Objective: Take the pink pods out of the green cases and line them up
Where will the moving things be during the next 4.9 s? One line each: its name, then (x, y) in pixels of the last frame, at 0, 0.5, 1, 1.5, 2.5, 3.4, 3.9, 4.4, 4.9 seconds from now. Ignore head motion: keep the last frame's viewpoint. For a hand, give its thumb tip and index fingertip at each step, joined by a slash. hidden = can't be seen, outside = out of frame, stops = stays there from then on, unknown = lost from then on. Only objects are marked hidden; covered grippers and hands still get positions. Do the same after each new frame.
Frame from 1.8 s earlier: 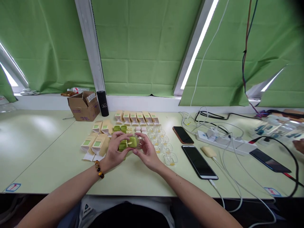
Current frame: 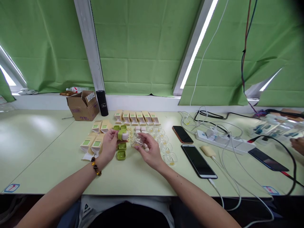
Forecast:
green square case base: (121, 135) (120, 135) (119, 135) (119, 135) (128, 138) (133, 137) hidden hidden hidden
pink pod: (125, 136) (125, 135) (124, 134) (124, 135) (132, 138) (130, 138) (131, 139) stops
clear plastic case cover: (140, 142) (147, 134) (163, 155) (157, 157) hidden hidden hidden hidden hidden
left hand: (120, 131)/(118, 134) (121, 132)/(119, 133) (122, 133)/(119, 133) (122, 133)/(119, 133) (127, 135)/(126, 133) (129, 142)/(133, 133) (129, 143)/(136, 134) (129, 144)/(135, 136) (129, 143)/(135, 136)
right hand: (134, 145)/(137, 134) (153, 132)/(148, 131) (161, 151)/(161, 154) (163, 160)/(160, 163) (129, 145)/(133, 133) (134, 141)/(131, 133) (133, 140)/(128, 131) (134, 141)/(128, 132) (135, 138)/(128, 132)

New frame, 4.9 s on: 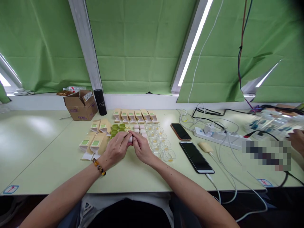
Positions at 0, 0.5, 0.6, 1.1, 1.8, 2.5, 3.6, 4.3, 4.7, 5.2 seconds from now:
green square case base: hidden (131, 136) (132, 134) (133, 135) (148, 124) (144, 125) (136, 133) (130, 135) (134, 135) (133, 136)
pink pod: (131, 139) (124, 136) (119, 132) (115, 127) (133, 141) hidden (139, 150) stops
left hand: (128, 142)/(133, 134) (123, 138)/(125, 132) (119, 133)/(120, 128) (114, 128)/(114, 124) (134, 143)/(134, 139) (143, 151)/(139, 150) (125, 138)/(128, 131) (132, 139)/(128, 130) (130, 138)/(130, 132) (128, 137)/(129, 137)
right hand: (133, 137)/(126, 131) (131, 141)/(128, 132) (133, 139)/(131, 130) (133, 139)/(133, 130) (146, 128)/(149, 121) (144, 129)/(146, 122) (138, 138)/(137, 128) (131, 143)/(132, 131) stops

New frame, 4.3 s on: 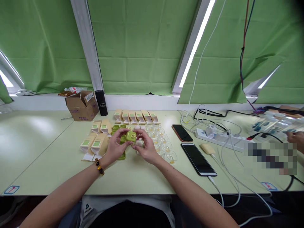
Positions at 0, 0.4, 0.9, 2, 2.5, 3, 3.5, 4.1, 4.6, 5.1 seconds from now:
green square case base: (131, 136) (135, 136) (134, 137) (133, 138) (133, 141) (132, 141) (133, 140) (133, 140) (133, 139) (140, 131)
left hand: (133, 140)/(128, 131) (131, 139)/(131, 133) (129, 138)/(130, 138) (126, 136)/(129, 136) (127, 140)/(131, 142) (127, 142)/(132, 141) (128, 141)/(131, 141) (128, 141)/(130, 142) (128, 141)/(129, 142) (125, 138)/(126, 140)
right hand: (132, 144)/(133, 132) (133, 141)/(135, 132) (133, 143)/(133, 132) (134, 143)/(134, 129) (133, 147)/(132, 133) (132, 146)/(134, 133) (133, 146)/(135, 132) (133, 145)/(136, 132) (133, 144)/(136, 131) (139, 135)/(145, 127)

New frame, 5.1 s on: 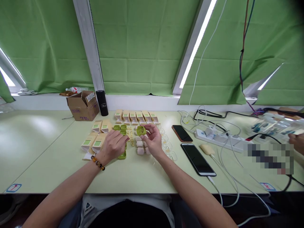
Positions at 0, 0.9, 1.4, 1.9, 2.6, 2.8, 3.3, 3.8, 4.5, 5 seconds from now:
green square case base: (141, 131) (145, 128) (140, 130) (121, 134) (112, 154) stops
left hand: (126, 138)/(127, 140) (124, 145)/(127, 149) (130, 135)/(134, 127) (120, 140)/(119, 129) (112, 157)/(117, 147) (111, 158)/(115, 151) (115, 160)/(116, 154) (115, 158)/(116, 154) (115, 157)/(117, 152) (83, 119)/(82, 115)
right hand: (140, 135)/(146, 127) (144, 131)/(150, 125) (140, 133)/(145, 126) (143, 133)/(142, 129) (143, 133)/(143, 129) (143, 134)/(142, 129) (139, 137)/(138, 132) (124, 154)/(126, 157) (125, 154)/(128, 155) (182, 141)/(183, 135)

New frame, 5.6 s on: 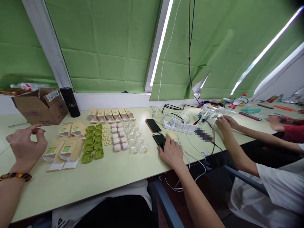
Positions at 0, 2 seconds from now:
right hand: (160, 146)/(166, 139) (167, 146)/(162, 143)

